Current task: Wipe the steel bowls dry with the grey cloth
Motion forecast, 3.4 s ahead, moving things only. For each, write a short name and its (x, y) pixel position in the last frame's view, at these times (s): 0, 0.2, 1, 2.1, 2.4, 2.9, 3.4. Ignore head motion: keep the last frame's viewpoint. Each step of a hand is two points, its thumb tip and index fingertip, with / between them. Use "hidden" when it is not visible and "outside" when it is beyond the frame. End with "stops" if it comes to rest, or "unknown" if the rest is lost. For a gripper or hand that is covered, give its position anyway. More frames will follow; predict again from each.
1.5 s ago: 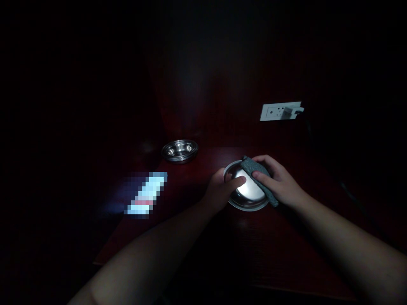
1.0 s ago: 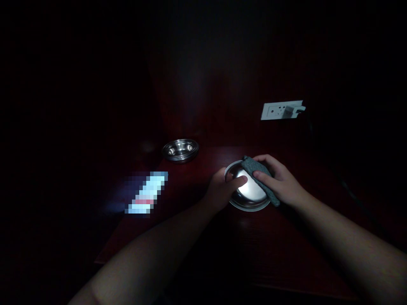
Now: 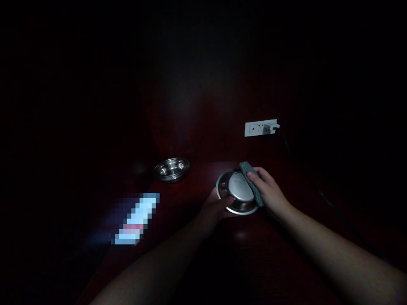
steel bowl: (238, 191) (236, 192) (240, 201) (243, 203) (243, 198) (241, 203) (239, 205)
grey cloth: (251, 182) (249, 185) (250, 190) (252, 188) (252, 184) (250, 193) (247, 194)
left hand: (234, 198)/(232, 182) (234, 197)/(230, 181) (237, 200)/(237, 185) stops
right hand: (247, 172)/(247, 174) (244, 175)/(244, 176) (241, 182)/(244, 185) (243, 181)/(243, 180) (244, 177)/(245, 177) (237, 196)/(237, 186) (236, 198)/(235, 183)

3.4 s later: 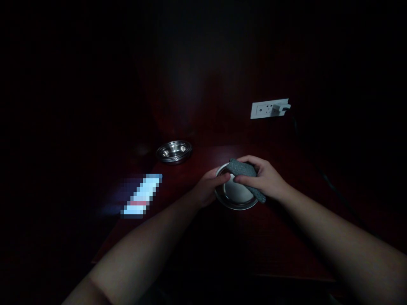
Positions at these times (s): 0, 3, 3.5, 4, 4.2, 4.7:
steel bowl: (237, 186) (246, 147) stops
steel bowl: (174, 150) (174, 145) (174, 146) (174, 147) (173, 137) (234, 160)
grey cloth: (246, 175) (261, 164) (259, 165) (258, 166) stops
left hand: (232, 175)/(237, 169) (189, 152)/(182, 153) unknown
right hand: (235, 179)/(235, 165) (266, 156)/(267, 154) (265, 157)/(265, 155) (263, 157)/(264, 155) (263, 157)/(263, 155) (258, 151)/(254, 152)

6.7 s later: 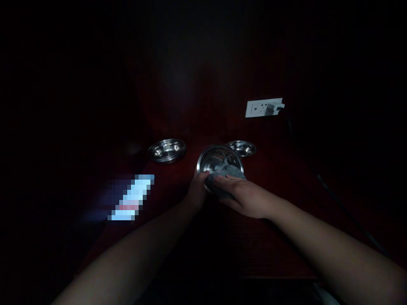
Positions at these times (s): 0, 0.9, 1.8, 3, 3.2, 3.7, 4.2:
grey cloth: (226, 179) (233, 179) (224, 178) (225, 185) (228, 188) stops
left hand: (208, 171)/(210, 169) (212, 172)/(213, 165) (217, 177)/(219, 179) (219, 180)/(221, 171) (221, 183)/(223, 170) (221, 180)/(225, 172) (221, 178)/(225, 173)
right hand: (221, 201)/(211, 182) (235, 196)/(219, 187) (225, 199)/(209, 186) (226, 201)/(217, 190) (226, 190)/(223, 193) stops

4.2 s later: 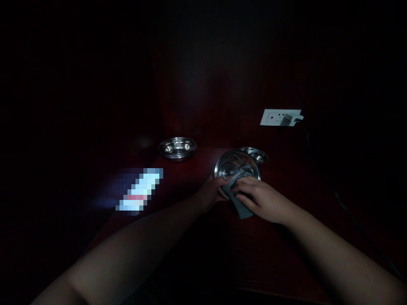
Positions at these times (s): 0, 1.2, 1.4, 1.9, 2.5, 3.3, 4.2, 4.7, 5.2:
steel bowl: (237, 174) (238, 173) (238, 175) (238, 176) (240, 178) (236, 175) (242, 179) (242, 182) (240, 174)
grey cloth: (239, 194) (239, 195) (241, 196) (242, 194) (244, 197) (228, 199) stops
left hand: (231, 182)/(235, 177) (230, 183)/(236, 177) (231, 185)/(234, 175) (232, 186)/(235, 176) (235, 182)/(234, 177) (221, 166)/(239, 176) (216, 165)/(243, 176) (224, 167)/(243, 177) (226, 170)/(241, 175)
right hand: (237, 197)/(232, 197) (237, 198)/(234, 200) (237, 198)/(235, 200) (238, 197)/(234, 196) (238, 198)/(235, 199) (233, 223)/(223, 187) (240, 206)/(220, 187) unknown

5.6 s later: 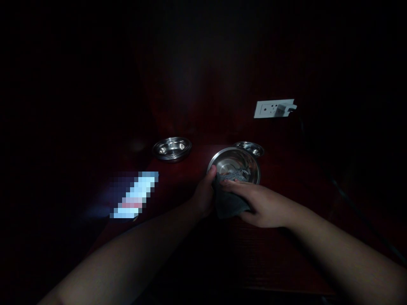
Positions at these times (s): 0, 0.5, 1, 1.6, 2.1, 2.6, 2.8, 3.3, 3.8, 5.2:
steel bowl: (234, 172) (237, 177) (240, 179) (240, 179) (240, 179) (239, 179) (240, 179) (241, 179) (240, 179) (236, 174)
grey cloth: (230, 198) (231, 181) (232, 185) (231, 187) (232, 188) (233, 193) (232, 196) (234, 199) (236, 199) (236, 195)
left hand: (215, 164)/(237, 173) (218, 165)/(238, 171) (221, 166)/(239, 171) (218, 165)/(242, 174) (219, 165)/(242, 175) (217, 166)/(243, 179) (217, 165)/(241, 178) (217, 165)/(242, 178) (216, 166)/(239, 181) (214, 162)/(239, 169)
right hand: (239, 211)/(217, 187) (235, 196)/(224, 177) (230, 204)/(223, 176) (231, 198)/(219, 182) (229, 201)/(218, 178) (232, 202)/(218, 192) (232, 202)/(224, 204) (233, 202)/(227, 202) (234, 202)/(229, 200) (233, 213)/(219, 185)

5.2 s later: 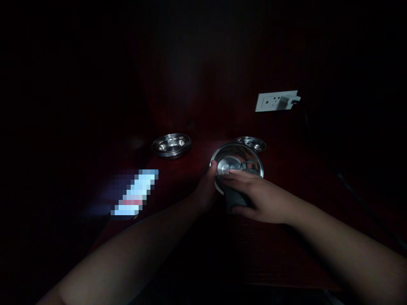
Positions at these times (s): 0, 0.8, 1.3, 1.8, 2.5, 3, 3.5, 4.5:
grey cloth: (237, 191) (237, 192) (239, 181) stops
left hand: (214, 158)/(240, 165) (212, 158)/(235, 163) (218, 159)/(234, 163) (228, 169)/(233, 176) (225, 172)/(230, 174) (233, 177)/(234, 172) (225, 176)/(229, 174) (226, 174)/(228, 174)
right hand: (234, 209)/(220, 181) (235, 209)/(220, 181) (235, 195)/(221, 182) (237, 191)/(223, 183) (236, 190)/(227, 186) (235, 192)/(233, 193) (233, 196)/(223, 190) (233, 198)/(222, 191)

